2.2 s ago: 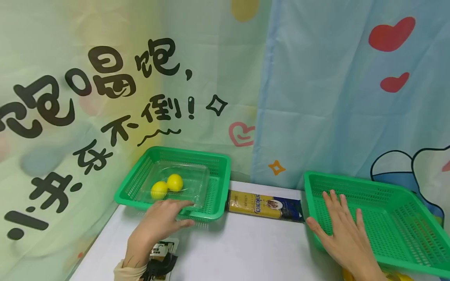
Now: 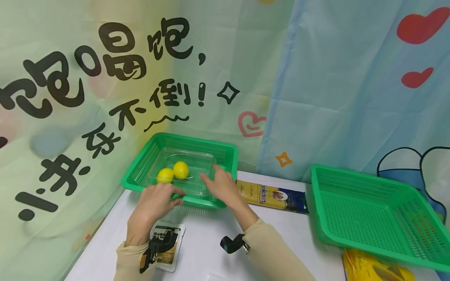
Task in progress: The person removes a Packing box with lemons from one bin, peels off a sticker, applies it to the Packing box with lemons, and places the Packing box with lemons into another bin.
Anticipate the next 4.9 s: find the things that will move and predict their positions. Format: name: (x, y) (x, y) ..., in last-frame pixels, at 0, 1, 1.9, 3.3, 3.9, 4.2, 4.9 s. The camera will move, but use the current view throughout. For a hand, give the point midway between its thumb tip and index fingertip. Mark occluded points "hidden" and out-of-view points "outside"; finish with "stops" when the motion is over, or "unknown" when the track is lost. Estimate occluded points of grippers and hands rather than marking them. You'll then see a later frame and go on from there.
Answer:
clear plastic box with lemons: (183, 172) (183, 171) (185, 167) (202, 163) (222, 170) (237, 178) (267, 194)
right hand: (214, 168) (216, 167) (220, 163) (243, 160) (265, 169) (280, 177) (310, 196)

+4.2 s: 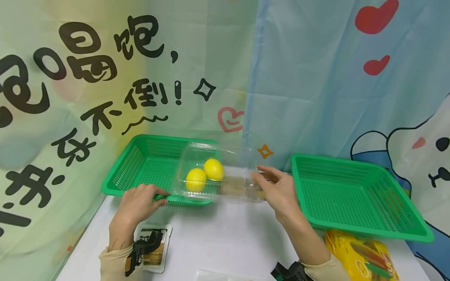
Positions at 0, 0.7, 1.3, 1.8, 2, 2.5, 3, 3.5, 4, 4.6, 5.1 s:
clear plastic box with lemons: (217, 173) (246, 186) (257, 199) (258, 208) (258, 211) (256, 218) (255, 220) stops
left hand: (177, 198) (177, 198) (177, 198) (177, 198) (177, 197) (177, 198) (177, 197) (185, 190) (240, 277) outside (246, 275)
right hand: (260, 169) (288, 185) (300, 197) (300, 208) (300, 210) (297, 216) (295, 218) (295, 221) (300, 224) (272, 246) (256, 270)

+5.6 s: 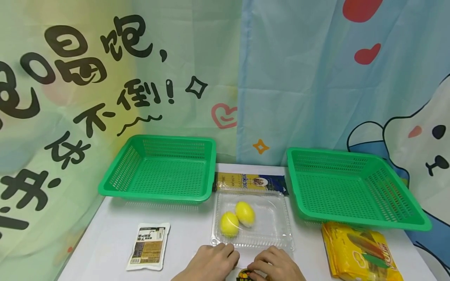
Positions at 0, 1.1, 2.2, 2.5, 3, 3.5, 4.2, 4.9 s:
round black and gold sticker: (245, 276) (258, 234) (252, 214) (251, 215) (251, 215) (251, 216) (251, 216) (254, 214)
left hand: (242, 264) (243, 261) (250, 220) (251, 220) (252, 221) (236, 219) (235, 220) (236, 225)
right hand: (251, 268) (265, 228) (257, 207) (257, 208) (263, 213) (297, 205) (310, 211) (309, 211)

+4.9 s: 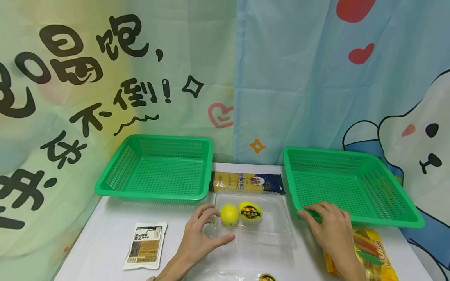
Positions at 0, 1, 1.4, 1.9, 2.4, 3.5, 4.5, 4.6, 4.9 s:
clear plastic box with lemons: (252, 220) (254, 222) (255, 222) (252, 219) (256, 209) (274, 179) (324, 167) (329, 167) (339, 168)
round black and gold sticker: (250, 212) (253, 218) (254, 217) (251, 213) (255, 206) (272, 175) (321, 161) (326, 162) (337, 163)
left hand: (232, 224) (234, 219) (241, 220) (238, 218) (241, 212) (257, 183) (307, 167) (312, 168) (323, 169)

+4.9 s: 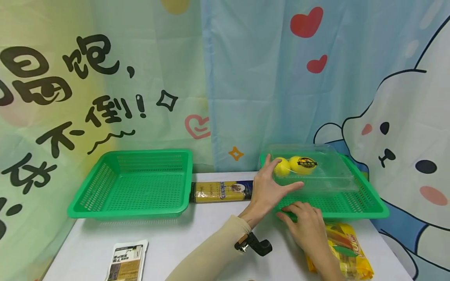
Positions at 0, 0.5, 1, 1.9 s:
clear plastic box with lemons: (309, 168) (314, 172) (313, 176) (311, 184)
round black and gold sticker: (307, 163) (311, 168) (312, 171) (311, 178)
left hand: (295, 170) (301, 173) (303, 175) (302, 179)

